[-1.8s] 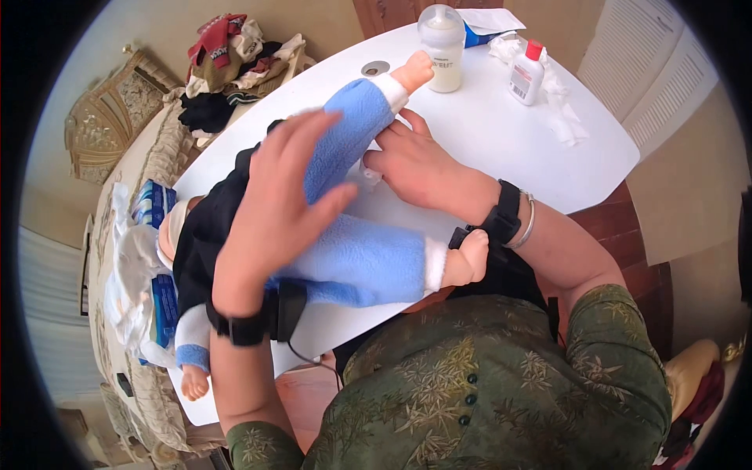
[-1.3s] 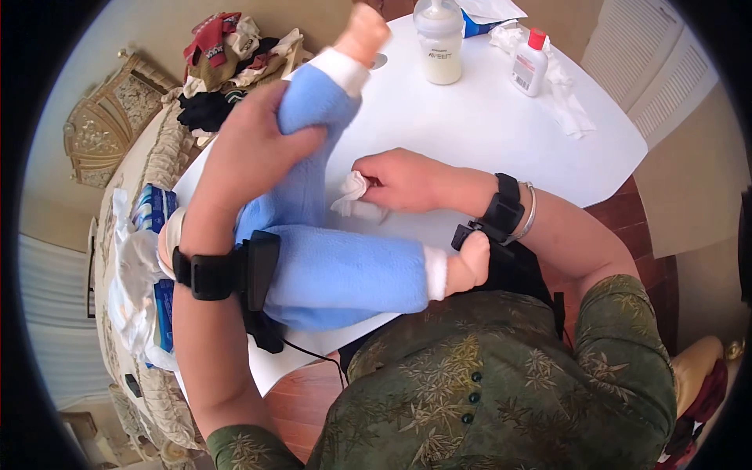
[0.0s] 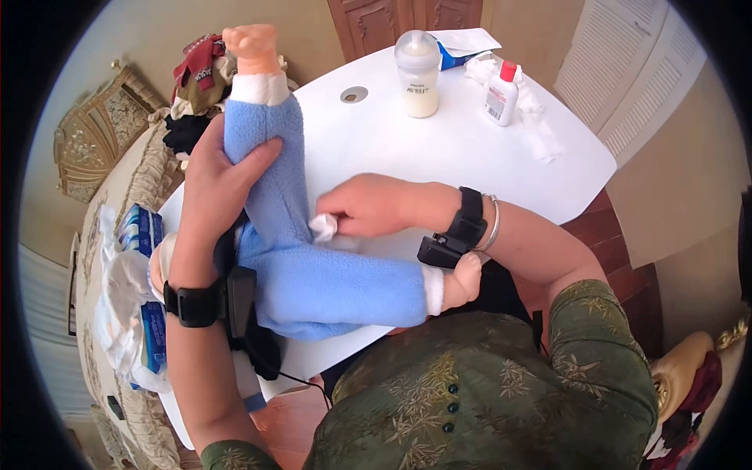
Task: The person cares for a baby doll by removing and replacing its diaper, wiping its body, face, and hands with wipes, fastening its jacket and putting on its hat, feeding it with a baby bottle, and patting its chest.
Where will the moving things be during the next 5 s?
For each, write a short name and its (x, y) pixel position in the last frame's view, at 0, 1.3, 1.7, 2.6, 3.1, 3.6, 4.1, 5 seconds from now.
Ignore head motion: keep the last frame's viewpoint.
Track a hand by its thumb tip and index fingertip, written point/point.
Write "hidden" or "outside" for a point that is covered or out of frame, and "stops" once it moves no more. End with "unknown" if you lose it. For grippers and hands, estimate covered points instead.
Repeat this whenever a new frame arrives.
baby doll in blue outfit and black jacket: (264, 253) (237, 300) stops
crumpled white wipe: (324, 228) (436, 197) stops
white disposable diaper: (123, 294) (123, 294) (130, 278) (225, 207) (298, 198) (350, 174) (319, 231) (342, 196)
left hand: (274, 140)/(259, 119) (144, 255)/(132, 230) (112, 293)/(91, 274) (122, 201)/(146, 181) (186, 173)/(214, 153) (368, 340)/(360, 239) (235, 231)/(251, 186) (287, 179)/(284, 136)
right hand: (335, 230)/(329, 226) (517, 129)/(530, 113) (405, 185)/(396, 151) (258, 246)/(220, 145) (391, 86)/(373, 92) (420, 104)/(388, 110) (400, 181)/(405, 152) (412, 140)/(440, 113)

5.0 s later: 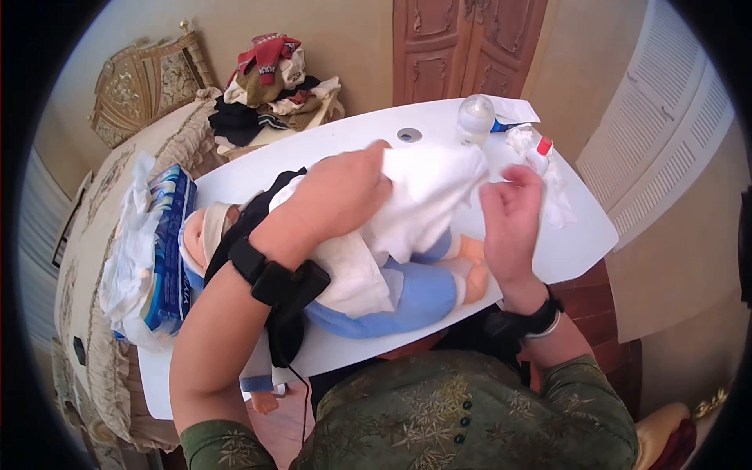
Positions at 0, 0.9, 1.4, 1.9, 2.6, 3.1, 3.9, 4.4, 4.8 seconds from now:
baby doll in blue outfit and black jacket: (329, 264) (329, 264) (329, 264) (329, 264) (329, 264) (329, 264) (315, 247) (313, 215) (267, 203)
white disposable diaper: (394, 217) (388, 231) (392, 230) (393, 222) (425, 223) (458, 270) (570, 242) (486, 258) (389, 246)
left hand: (374, 186)/(376, 152) (381, 187)/(357, 183) (382, 204)/(390, 175) (363, 182)/(362, 166) (412, 123)/(408, 155) (469, 195)/(462, 190) (416, 295)/(429, 254) (331, 154)/(341, 110) (238, 89)/(259, 70)
right hand: (482, 185)/(500, 171) (436, 190)/(448, 176) (441, 203)/(440, 172) (477, 168)/(480, 170) (559, 187)/(531, 178) (476, 241)/(478, 209) (623, 196)/(616, 191) (516, 222)/(515, 207) (420, 224)/(409, 198)

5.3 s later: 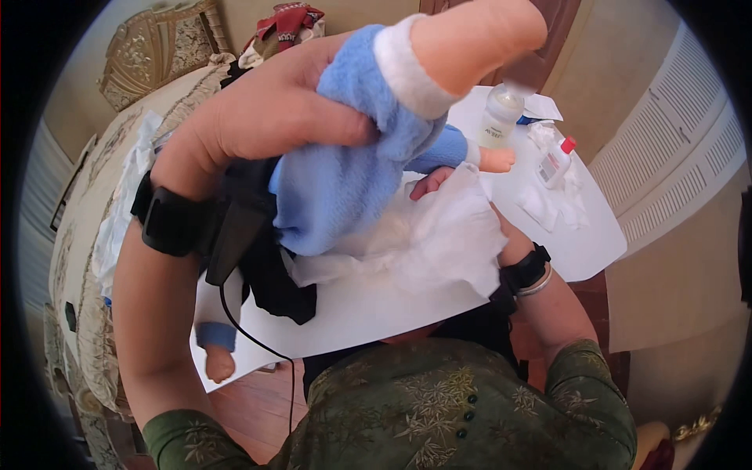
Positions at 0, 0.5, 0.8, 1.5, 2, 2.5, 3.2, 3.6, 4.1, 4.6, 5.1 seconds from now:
baby doll in blue outfit and black jacket: (311, 194) (313, 215) (314, 215) (333, 227) (344, 234) (338, 230) (320, 219) (319, 220) (337, 231) (337, 234) (327, 225)
white disposable diaper: (417, 241) (427, 239) (466, 248) (459, 259) (461, 256) (461, 256) (427, 256) (415, 251) (428, 253) (450, 241) (457, 275)
left hand: (367, 146)/(408, 64) (334, 166)/(362, 91) (403, 228)/(421, 139) (416, 342)/(466, 304) (408, 203)/(428, 164) (422, 201)/(425, 153) (309, 223)/(317, 204) (305, 233)/(306, 206) (364, 199)/(366, 173) (432, 197)/(427, 145) (384, 298)/(423, 266)
right hand: (444, 203)/(432, 191) (458, 218)/(445, 196) (470, 239)/(463, 207) (479, 257)/(462, 225) (460, 232)/(454, 190) (511, 154)/(478, 147) (384, 224)/(370, 205) (389, 188)/(387, 189) (379, 195)/(382, 179) (450, 163)/(405, 152) (491, 270)/(457, 254)

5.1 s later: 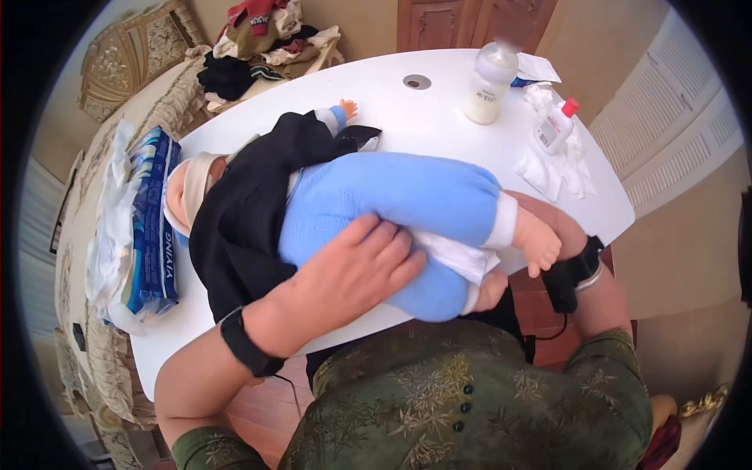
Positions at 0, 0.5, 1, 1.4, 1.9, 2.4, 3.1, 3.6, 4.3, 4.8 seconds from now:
baby doll in blue outfit and black jacket: (311, 211) (307, 204) (303, 197) (313, 194) (313, 187) (296, 199) (296, 199) (277, 207) (266, 209) (271, 210)
white disposable diaper: (456, 255) (443, 217) (427, 246) (425, 222) (405, 258) (311, 257) (285, 276) (313, 283) (354, 261) (331, 285)
left hand: (377, 288)/(416, 251) (369, 281)/(412, 247) (374, 200)/(376, 134) (352, 178)/(357, 108) (308, 256)/(323, 199) (171, 252)/(186, 222) (253, 314)/(254, 298) (272, 317)/(272, 309) (278, 287)/(283, 252) (232, 278)/(235, 279)
right hand: (493, 250)/(455, 232) (454, 204)/(442, 189) (472, 240)/(486, 192) (319, 274)/(321, 249) (338, 296)/(340, 277) (332, 296)/(325, 277) (293, 300)/(288, 287) (311, 265)/(282, 246) (335, 224)/(296, 216) (354, 268)/(305, 231)

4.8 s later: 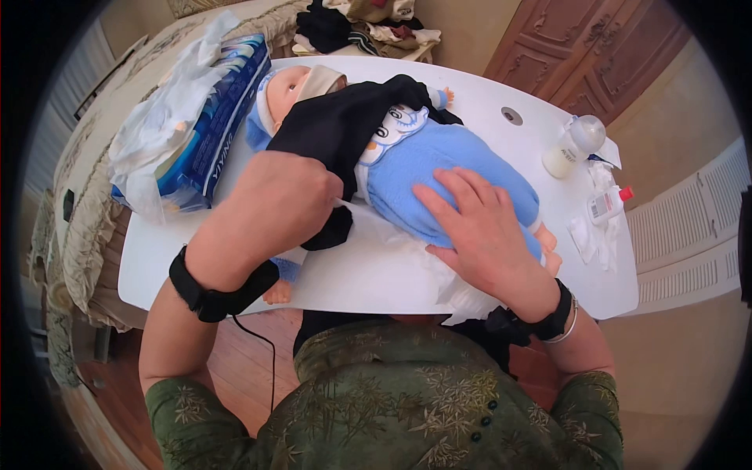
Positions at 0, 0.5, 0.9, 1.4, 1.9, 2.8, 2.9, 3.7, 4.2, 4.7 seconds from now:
white disposable diaper: (411, 253) (406, 261) (399, 227) (397, 228) (404, 244) (450, 276) (452, 283) (488, 240) (502, 244) (493, 191)
left hand: (319, 202)/(320, 205) (363, 162)/(367, 160) (315, 169)/(318, 155) (347, 225)/(348, 200) (356, 175)/(342, 173) (353, 156)/(332, 163) (355, 157)/(338, 166) (405, 280)/(465, 209) (416, 272)/(442, 208) (386, 269)/(427, 213)
right hand: (438, 246)/(423, 192) (362, 213)/(386, 169) (394, 165)/(398, 167) (391, 168)/(390, 174) (391, 167)/(389, 176) (519, 269)/(528, 234) (521, 290)/(522, 243) (491, 305)/(473, 273) (508, 251)/(493, 245) (498, 142)/(485, 149)

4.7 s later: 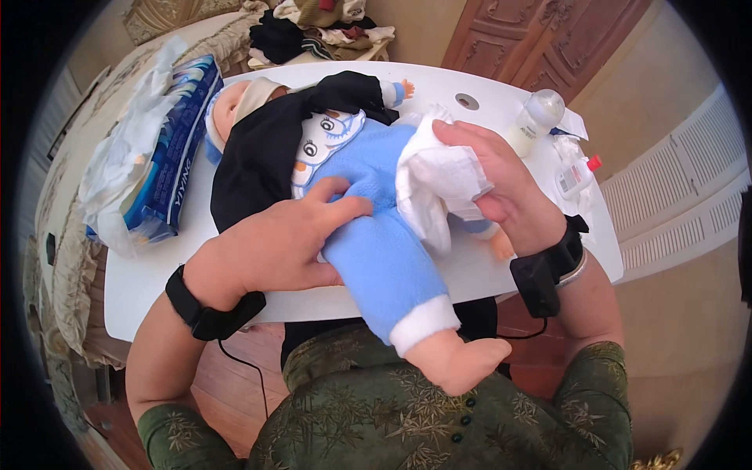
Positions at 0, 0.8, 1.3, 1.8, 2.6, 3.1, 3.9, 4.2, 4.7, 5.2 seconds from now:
white disposable diaper: (437, 179) (394, 161) (403, 130) (397, 141) (401, 145) (424, 147) (412, 179) (409, 179) (406, 191) (406, 195)
left hand: (338, 273)/(370, 212) (290, 213)/(271, 195) (280, 202)/(277, 187) (299, 168)/(293, 169) (302, 175)/(287, 171) (312, 179)/(324, 162) (322, 185)/(366, 158) (321, 192)/(365, 164) (325, 189)/(360, 176) (329, 192)/(357, 180)
right hand: (438, 128)/(426, 138) (409, 160)/(408, 142) (341, 189)/(327, 171) (309, 211)/(325, 177) (329, 200)/(335, 190) (352, 190)/(357, 166) (373, 126)/(372, 109) (352, 120)/(345, 83) (425, 156)/(411, 134) (392, 150)/(389, 132)

